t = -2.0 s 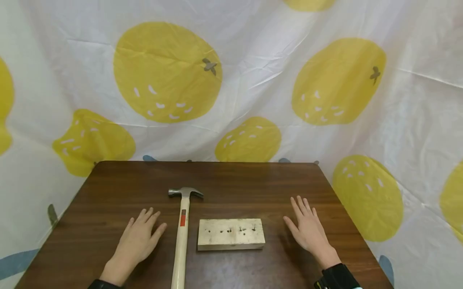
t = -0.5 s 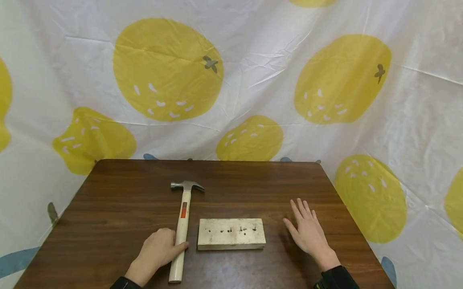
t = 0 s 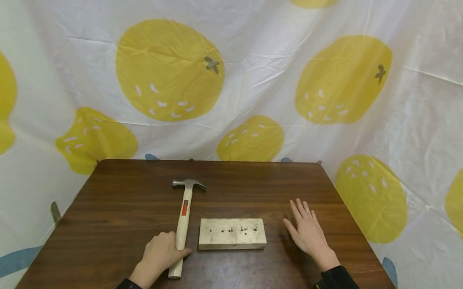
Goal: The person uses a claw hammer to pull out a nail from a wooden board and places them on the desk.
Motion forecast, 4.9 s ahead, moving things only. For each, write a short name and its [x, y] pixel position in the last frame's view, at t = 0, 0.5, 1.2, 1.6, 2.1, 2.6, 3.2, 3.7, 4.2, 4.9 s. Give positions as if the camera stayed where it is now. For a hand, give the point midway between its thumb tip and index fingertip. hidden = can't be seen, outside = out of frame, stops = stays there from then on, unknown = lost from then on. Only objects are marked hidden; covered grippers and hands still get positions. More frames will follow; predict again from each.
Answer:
claw hammer with wooden handle: [183, 225] [178, 216] [173, 211] [175, 212] [183, 207] [199, 209] [213, 210] [220, 211] [226, 214] [223, 211]
left hand: [183, 242] [173, 230] [167, 223] [168, 223] [173, 219] [182, 221] [191, 221] [198, 221] [203, 222] [202, 216]

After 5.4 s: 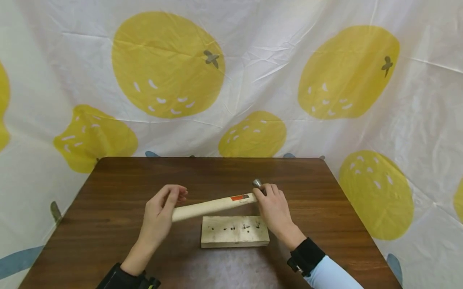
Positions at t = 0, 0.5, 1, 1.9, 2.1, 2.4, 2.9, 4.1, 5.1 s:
claw hammer with wooden handle: [221, 204] [221, 193] [225, 190] [233, 186] [235, 184] [237, 182] [234, 183] [218, 184] [229, 187]
left hand: [183, 187] [189, 194] [217, 200] [227, 203] [230, 203] [233, 204] [235, 207] [218, 205] [218, 206]
right hand: [250, 192] [247, 194] [240, 198] [234, 208] [233, 209] [232, 211] [229, 214] [244, 218] [251, 225]

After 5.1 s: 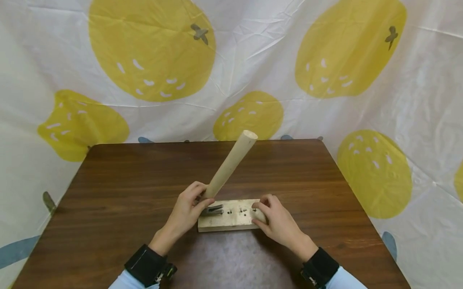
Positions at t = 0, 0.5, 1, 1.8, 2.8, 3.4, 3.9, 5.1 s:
claw hammer with wooden handle: [224, 173] [231, 176] [239, 177] [250, 178] [241, 175] [231, 174] [222, 173] [208, 174]
left hand: [213, 193] [217, 193] [222, 193] [229, 194] [228, 193] [224, 194] [220, 193] [214, 193]

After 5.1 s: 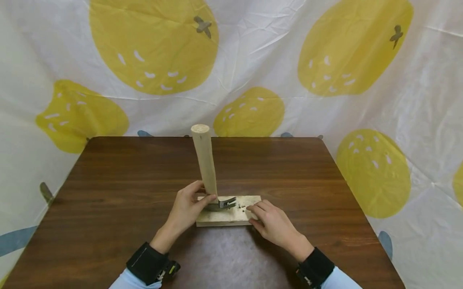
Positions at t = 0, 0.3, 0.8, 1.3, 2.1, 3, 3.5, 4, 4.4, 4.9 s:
claw hammer with wooden handle: [208, 170] [204, 170] [199, 172] [193, 171] [194, 171] [197, 170] [200, 170] [203, 171] [207, 173] [210, 174]
small metal nail: [229, 202] [229, 203] [229, 201] [227, 201] [226, 202] [237, 196] [258, 187] [275, 187] [285, 191] hidden
right hand: [243, 211] [241, 206] [230, 197] [222, 197] [223, 199] [235, 190] [251, 181] [266, 183] [276, 186] [290, 189]

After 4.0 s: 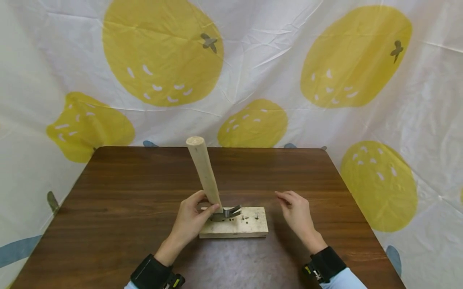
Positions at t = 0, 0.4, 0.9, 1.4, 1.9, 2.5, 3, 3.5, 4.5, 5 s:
claw hammer with wooden handle: [208, 180] [211, 182] [214, 183] [215, 184] [214, 181] [220, 180] [228, 180] [232, 180] [245, 181] [254, 183]
small metal nail: [279, 197] [289, 202] hidden hidden hidden hidden hidden [309, 212] stops
left hand: [217, 197] [218, 198] [220, 199] [220, 199] [219, 198] [220, 200] [222, 200] [224, 201] [229, 200] [234, 201]
right hand: [270, 193] [280, 196] [294, 200] [297, 202] [297, 202] [297, 202] [292, 201] [267, 209] [248, 225] [249, 225]

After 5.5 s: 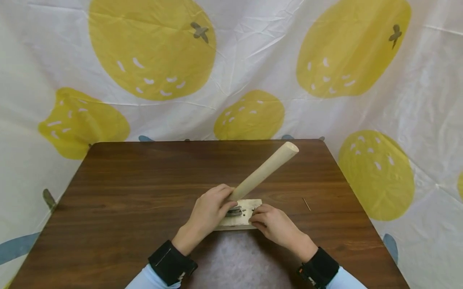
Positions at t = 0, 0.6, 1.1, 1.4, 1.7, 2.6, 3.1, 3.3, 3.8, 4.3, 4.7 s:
claw hammer with wooden handle: [257, 177] [255, 175] [246, 173] [238, 173] [234, 172] [224, 172] [218, 171] [215, 171] [208, 171] [202, 173] [198, 173]
left hand: [234, 194] [236, 193] [233, 193] [230, 193] [229, 193] [225, 192] [223, 191] [221, 190] [218, 191] [216, 191] [215, 190]
right hand: [246, 217] [247, 217] [246, 217] [246, 217] [246, 217] [246, 218] [245, 213] [246, 209] [245, 199] [237, 199] [232, 201]

